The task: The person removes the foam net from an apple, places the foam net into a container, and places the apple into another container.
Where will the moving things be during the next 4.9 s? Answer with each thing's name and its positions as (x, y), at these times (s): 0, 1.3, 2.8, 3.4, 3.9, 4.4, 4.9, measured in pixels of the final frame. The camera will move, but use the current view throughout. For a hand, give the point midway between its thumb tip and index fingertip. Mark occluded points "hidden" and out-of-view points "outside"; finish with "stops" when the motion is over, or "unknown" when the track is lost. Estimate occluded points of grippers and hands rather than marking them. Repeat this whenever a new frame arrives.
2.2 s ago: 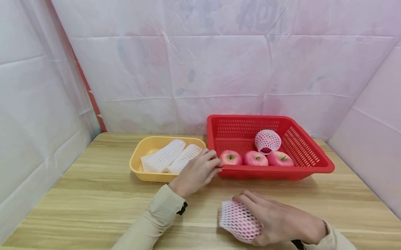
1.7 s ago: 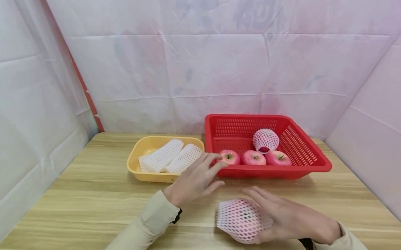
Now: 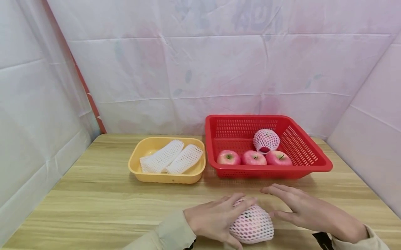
white foam net: (250, 222) (247, 222) (242, 222) (242, 222) (242, 222) (240, 222) (236, 220)
left hand: (259, 228) (248, 220) (235, 226) (235, 226) (236, 227) (230, 223) (225, 217)
right hand: (275, 208) (276, 213) (267, 224) (259, 228) stops

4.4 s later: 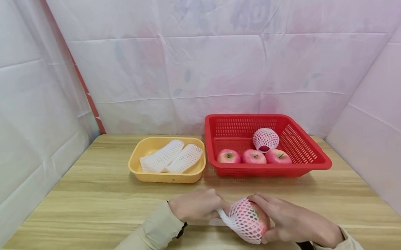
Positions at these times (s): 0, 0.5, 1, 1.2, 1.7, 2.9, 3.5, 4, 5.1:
white foam net: (241, 220) (237, 218) (232, 215) (230, 214) (227, 213) (204, 177) (201, 168) (193, 155) (181, 147)
left hand: (231, 222) (225, 216) (221, 213) (220, 211) (215, 206) (194, 175) (191, 168) (183, 158) (175, 152)

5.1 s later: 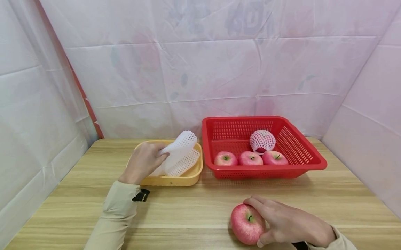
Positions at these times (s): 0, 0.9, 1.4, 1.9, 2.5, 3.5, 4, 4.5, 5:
red apple: (248, 224) (248, 225) (248, 225) (248, 225) (248, 225) (248, 225) (248, 224) (250, 201) (250, 182)
white foam net: (177, 150) (179, 154) (183, 159) (182, 159) (177, 157) stops
left hand: (172, 155) (178, 154) (179, 168) (178, 166) (186, 159) (218, 168) (222, 172) stops
right hand: (257, 230) (257, 230) (257, 230) (256, 231) (250, 231) (250, 233) (251, 229) (253, 206) (254, 182)

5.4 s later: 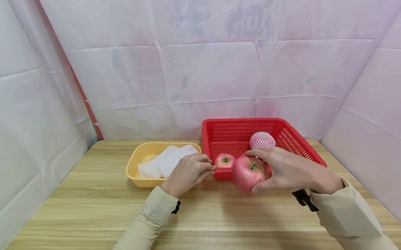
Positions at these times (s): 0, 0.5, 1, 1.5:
red apple: (250, 174) (245, 160) (243, 150) (240, 143)
right hand: (254, 176) (250, 160) (248, 152) (245, 146)

